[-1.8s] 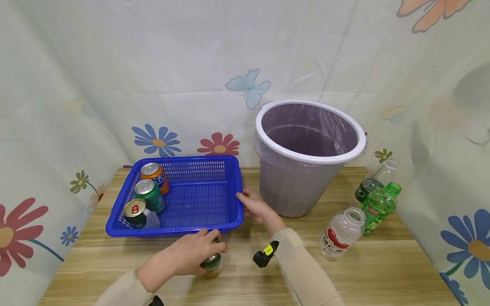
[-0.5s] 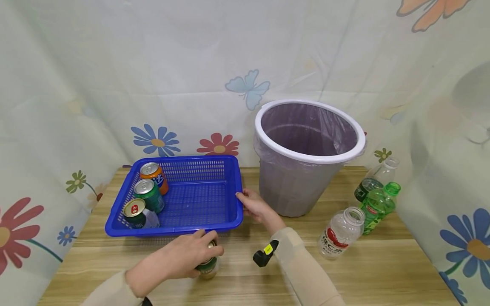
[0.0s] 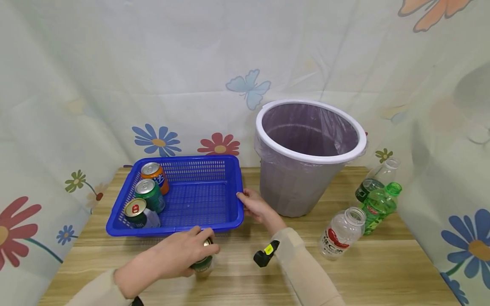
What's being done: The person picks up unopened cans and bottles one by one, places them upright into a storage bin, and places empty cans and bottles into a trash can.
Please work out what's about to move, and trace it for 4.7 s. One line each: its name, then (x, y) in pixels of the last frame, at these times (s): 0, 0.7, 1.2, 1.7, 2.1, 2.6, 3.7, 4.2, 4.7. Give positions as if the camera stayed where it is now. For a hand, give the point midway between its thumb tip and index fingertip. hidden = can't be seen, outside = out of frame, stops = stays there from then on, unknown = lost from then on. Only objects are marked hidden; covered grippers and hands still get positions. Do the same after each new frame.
green and silver drink can: (202, 259) (198, 256) (195, 249) (189, 238) (184, 227) (179, 217) (176, 200) (175, 193) (174, 189)
left hand: (211, 260) (207, 258) (204, 250) (198, 239) (194, 229) (188, 218) (185, 201) (185, 194) (184, 188)

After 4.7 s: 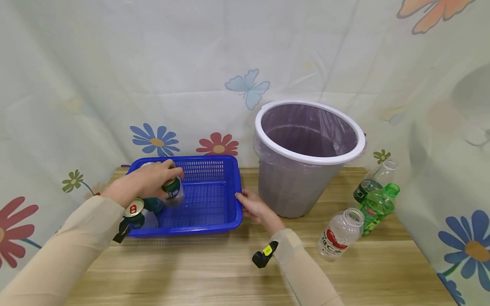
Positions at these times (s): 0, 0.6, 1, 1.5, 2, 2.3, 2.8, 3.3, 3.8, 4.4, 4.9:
left hand: (182, 188) (181, 183) (181, 183) (181, 182) (183, 183) (184, 183) (183, 183) (185, 178) (186, 174) stops

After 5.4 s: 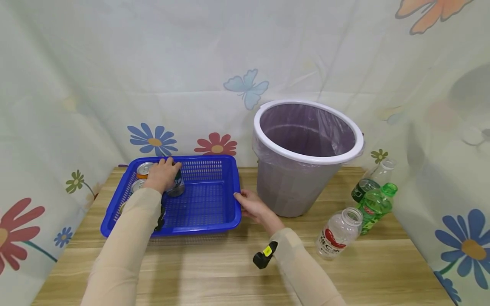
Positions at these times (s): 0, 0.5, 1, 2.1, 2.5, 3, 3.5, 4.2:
left hand: (184, 173) (185, 175) (186, 177) (195, 195) (198, 195) (209, 186) (218, 171) (229, 152)
right hand: (237, 193) (238, 195) (241, 196) (257, 207) (264, 211) (274, 211) (286, 206) (311, 197)

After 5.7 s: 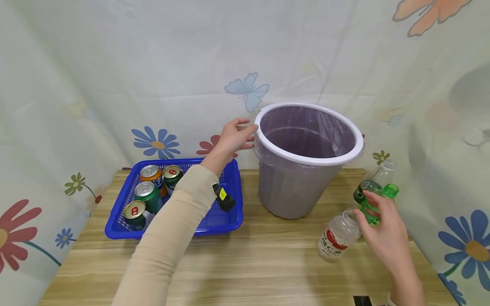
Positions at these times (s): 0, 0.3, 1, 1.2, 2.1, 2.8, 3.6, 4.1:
right hand: (360, 201) (362, 203) (360, 213) (358, 216) (351, 225) (340, 229) stops

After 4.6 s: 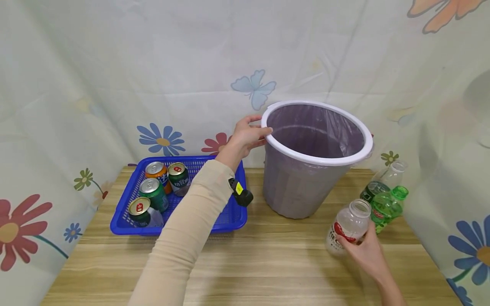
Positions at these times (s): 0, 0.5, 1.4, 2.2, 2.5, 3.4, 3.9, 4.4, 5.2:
clear plastic bottle with red and white label: (349, 227) (357, 216) (369, 197) (384, 180) (390, 173) (400, 146) (402, 130) (402, 114) (395, 89)
right hand: (349, 223) (358, 214) (368, 193) (377, 178) (382, 172) (387, 150) (387, 134) (385, 121) (381, 98)

